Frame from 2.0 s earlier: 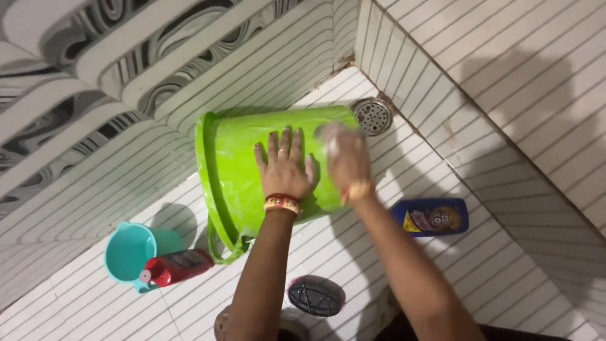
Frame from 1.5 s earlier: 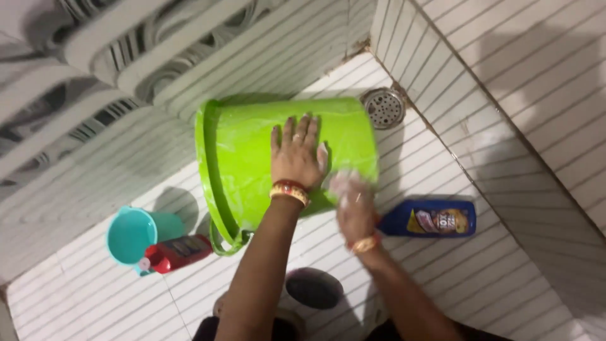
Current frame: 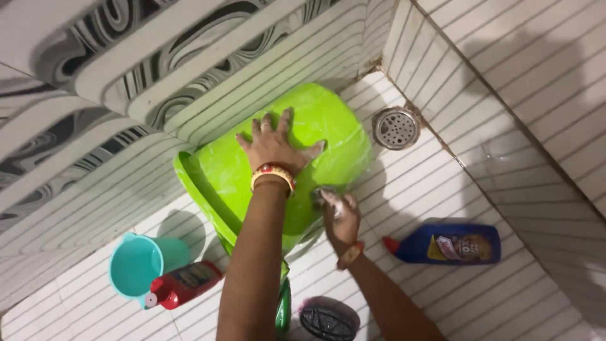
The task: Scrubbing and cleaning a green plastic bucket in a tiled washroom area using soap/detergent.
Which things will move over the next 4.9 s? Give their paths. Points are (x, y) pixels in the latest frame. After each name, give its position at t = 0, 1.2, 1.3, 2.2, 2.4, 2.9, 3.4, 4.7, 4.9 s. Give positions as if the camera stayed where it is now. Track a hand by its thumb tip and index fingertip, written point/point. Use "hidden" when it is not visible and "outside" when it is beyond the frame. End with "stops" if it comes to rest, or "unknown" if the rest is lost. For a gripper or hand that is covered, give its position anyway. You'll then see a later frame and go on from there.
green plastic bucket: (279, 169) (274, 219) (273, 217) (253, 211) (255, 200) (247, 196) (247, 197) (244, 194) (252, 196)
soapy scrub pad: (327, 198) (371, 222) (370, 216) (344, 160) (349, 151) (299, 142) (295, 135) (345, 145) (310, 156)
left hand: (323, 148)/(286, 109) (339, 212)/(307, 170) (343, 224)/(311, 173) (338, 226)/(308, 165) (315, 215)/(266, 153) (323, 205)/(268, 150) (328, 201)/(271, 148) (321, 213)/(288, 137) (320, 210)/(280, 141)
right hand: (329, 195)/(327, 191) (369, 222)/(380, 210) (366, 215)/(372, 204) (350, 160)/(347, 146) (346, 155)/(342, 143) (297, 152)/(287, 143) (298, 148)/(286, 142) (338, 154)/(340, 126) (313, 164)/(299, 143)

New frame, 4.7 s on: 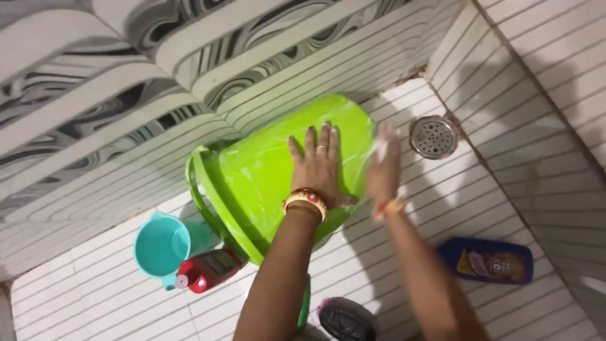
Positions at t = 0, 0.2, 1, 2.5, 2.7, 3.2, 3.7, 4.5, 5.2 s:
green plastic bucket: (282, 177) (289, 181) (279, 183) (300, 224) (301, 224) (296, 201) (293, 191) (289, 182) (295, 180)
soapy scrub pad: (381, 143) (347, 149) (354, 131) (390, 204) (385, 189) (379, 188) (362, 147) (364, 140) (357, 173)
left hand: (353, 205)/(331, 128) (353, 202)/(323, 131) (360, 190)/(314, 130) (283, 205)/(240, 187) (260, 208)/(201, 198) (252, 208)/(215, 211) (271, 211)/(232, 214) (277, 203)/(237, 205) (282, 200)/(237, 208)
right hand: (373, 151)/(379, 124) (349, 158)/(338, 135) (352, 151)/(340, 135) (389, 211)/(391, 193) (388, 195)/(387, 183) (377, 194)/(380, 178) (350, 166)/(344, 146) (351, 160)/(345, 144) (369, 179)/(370, 157)

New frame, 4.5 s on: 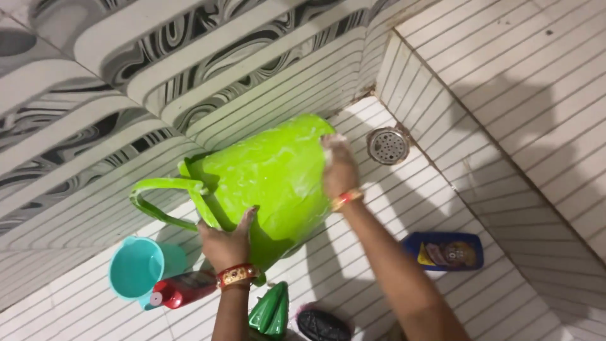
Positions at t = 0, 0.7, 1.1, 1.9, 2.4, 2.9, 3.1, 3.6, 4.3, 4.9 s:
green plastic bucket: (263, 191) (270, 189) (270, 184) (275, 171) (272, 175) (271, 175) (272, 176) (272, 179) (272, 204) (268, 211)
soapy scrub pad: (331, 145) (329, 177) (352, 146) (356, 139) (352, 145) (343, 133) (304, 140) (303, 135) (356, 187) (320, 185)
left hand: (253, 212)/(215, 218) (259, 209)/(215, 222) (264, 208)/(209, 210) (330, 184)/(296, 137) (332, 185)/(284, 137) (335, 183)/(285, 136) (337, 182)/(286, 138) (341, 178)/(290, 137) (306, 252)/(269, 218) (324, 234)/(291, 183)
right hand: (321, 165)/(314, 151) (341, 181)/(339, 161) (352, 159)/(353, 141) (358, 147)/(358, 145) (347, 153)/(346, 136) (343, 140)/(339, 120) (322, 140)/(306, 128) (316, 132)/(304, 120) (356, 189)/(357, 173) (323, 198)/(320, 177)

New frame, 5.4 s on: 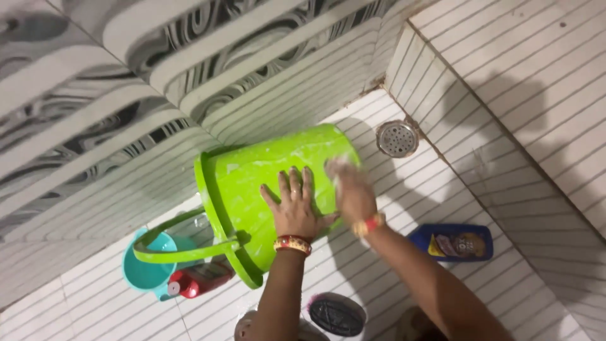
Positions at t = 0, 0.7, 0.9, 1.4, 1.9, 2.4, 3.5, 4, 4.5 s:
green plastic bucket: (279, 197) (268, 185) (272, 185) (266, 188) (282, 202) (298, 193) (298, 194) (301, 198) (298, 192)
soapy scrub pad: (337, 170) (347, 150) (312, 148) (297, 139) (351, 173) (301, 182) (370, 155) (377, 161) (375, 155)
left hand: (339, 214)/(305, 167) (344, 208)/(328, 165) (334, 190)/(288, 146) (336, 189)/(283, 147) (238, 208)/(187, 222) (240, 216)/(228, 214) (240, 225)/(220, 209) (238, 224)/(222, 210) (240, 222)/(225, 212)
right hand: (345, 176)/(338, 160) (348, 161)/(344, 142) (325, 148)/(316, 137) (312, 131)/(296, 125) (352, 182)/(349, 158) (307, 195)/(294, 171) (368, 157)/(369, 142) (371, 166)/(374, 149) (370, 162)/(367, 144)

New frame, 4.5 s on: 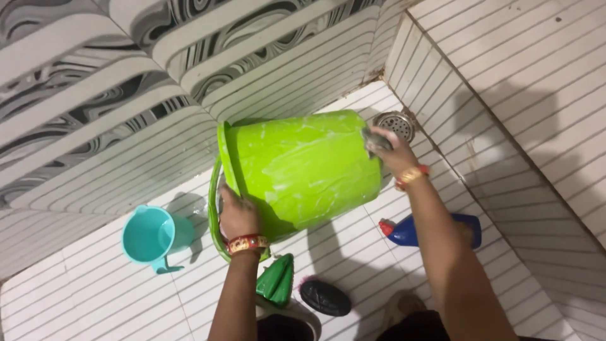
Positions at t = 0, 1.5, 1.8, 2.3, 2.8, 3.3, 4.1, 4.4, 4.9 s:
green plastic bucket: (298, 173) (330, 158) (308, 161) (317, 165) (298, 182) (306, 181) (304, 181) (313, 182) (309, 179)
soapy scrub pad: (374, 141) (300, 145) (284, 159) (283, 148) (255, 167) (251, 199) (295, 160) (258, 169) (270, 175)
red cleaner bottle: hidden (243, 212) (251, 209) (199, 247) (198, 275) (188, 297) stops
left hand: (241, 198)/(227, 188) (271, 198)/(260, 181) (273, 204)/(249, 184) (231, 228)/(186, 236) (224, 258)/(187, 273) (208, 246)/(169, 258) (229, 183)/(229, 176) (229, 179)/(231, 173) (232, 172)/(224, 153)
right hand: (370, 148)/(367, 130) (296, 141)/(297, 134) (274, 170)/(274, 148) (267, 165)/(272, 134) (237, 188)/(247, 158) (246, 200)/(252, 179) (303, 167)/(291, 153) (251, 189)/(249, 164) (262, 191)/(245, 175)

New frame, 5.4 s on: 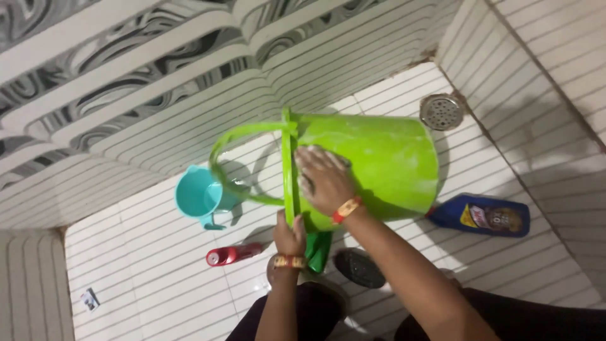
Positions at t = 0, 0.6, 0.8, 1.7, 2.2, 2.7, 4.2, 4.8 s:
green plastic bucket: (360, 169) (367, 169) (382, 162) (372, 165) (377, 163) (383, 157) (375, 138) (383, 141)
soapy scrub pad: (324, 164) (358, 182) (415, 137) (334, 145) (388, 173) (407, 149) (437, 139) (363, 157)
left hand: (298, 213)/(291, 210) (299, 141)/(290, 136) (312, 169)/(305, 164) (291, 190)/(278, 182) (327, 118)/(313, 114) (314, 150)/(308, 148) (326, 142)/(307, 118) (335, 158)/(311, 135)
right hand: (320, 169)/(311, 151) (349, 193)/(348, 168) (399, 143)/(407, 127) (320, 167)/(312, 140) (384, 182)/(378, 164) (403, 156)/(397, 142) (436, 145)/(434, 126) (368, 165)/(361, 152)

